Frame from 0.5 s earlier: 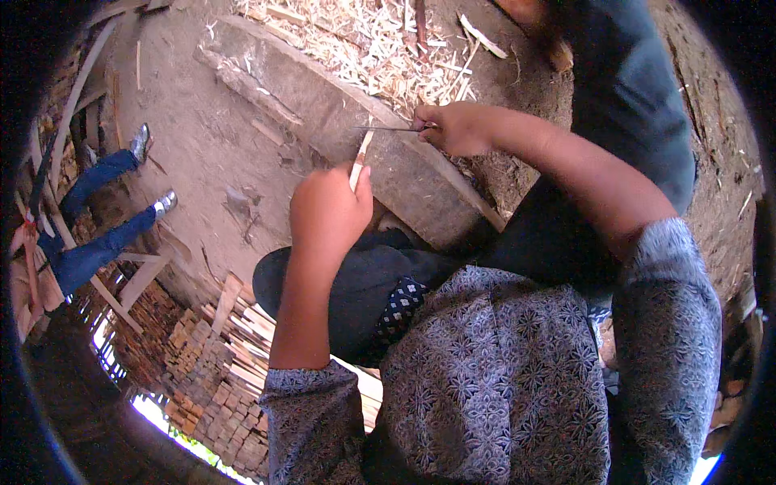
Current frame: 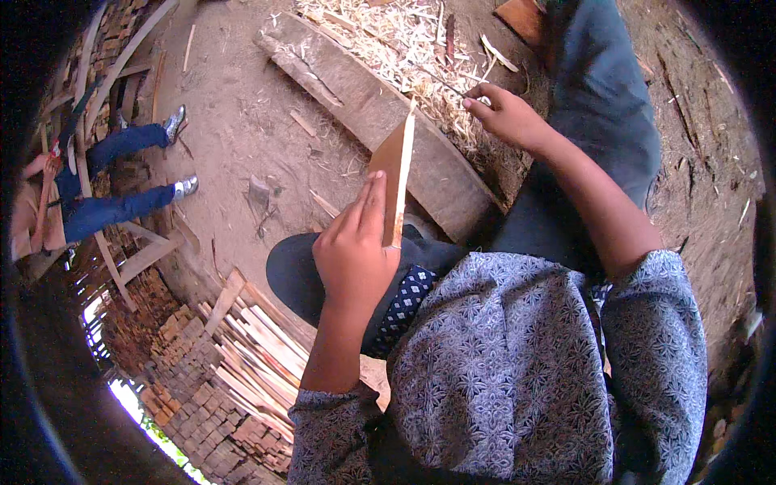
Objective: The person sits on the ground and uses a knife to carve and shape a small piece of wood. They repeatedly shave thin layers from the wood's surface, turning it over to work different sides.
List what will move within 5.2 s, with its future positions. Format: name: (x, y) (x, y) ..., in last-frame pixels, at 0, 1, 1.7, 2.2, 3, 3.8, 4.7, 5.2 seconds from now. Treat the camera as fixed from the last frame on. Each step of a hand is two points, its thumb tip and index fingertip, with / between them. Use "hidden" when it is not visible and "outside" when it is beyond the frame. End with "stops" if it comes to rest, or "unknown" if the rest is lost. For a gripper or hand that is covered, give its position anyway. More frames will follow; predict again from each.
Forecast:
small rectangular wooden board: (393, 173) (390, 173) (395, 176) (396, 173) (393, 176) (392, 179) (385, 208) (379, 208)
curved carving knife: (453, 90) (463, 148) (414, 167) (416, 165) (424, 165) (474, 107) (420, 183) (408, 177)
left hand: (393, 207)/(380, 171) (403, 176)/(389, 193) (405, 178)/(392, 196) (403, 178)/(390, 196) (404, 176)/(392, 191) (393, 211)/(376, 176) (368, 225)/(372, 201) (374, 229)/(377, 207)
right hand: (459, 103)/(465, 100) (475, 161)/(465, 142) (451, 190)/(445, 172) (452, 185)/(443, 169) (451, 177)/(443, 161) (494, 153)/(478, 121) (462, 209)/(442, 183) (451, 195)/(434, 170)

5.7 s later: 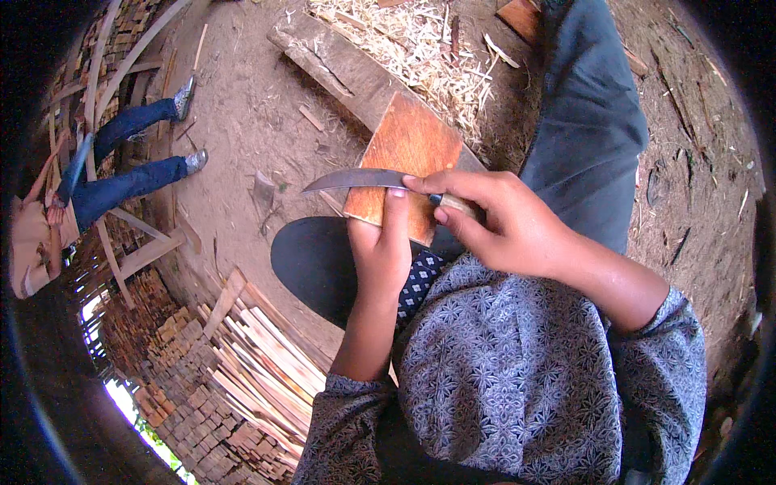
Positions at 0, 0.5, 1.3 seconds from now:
small rectangular wooden board: (404, 165) (403, 181) (402, 176)
curved carving knife: (398, 183) (406, 171) (438, 168)
left hand: (393, 188)/(393, 169) (389, 192)/(395, 180) (363, 166)/(392, 157)
right hand: (451, 210)/(418, 184) (450, 192)/(426, 169) (463, 178)/(448, 165)

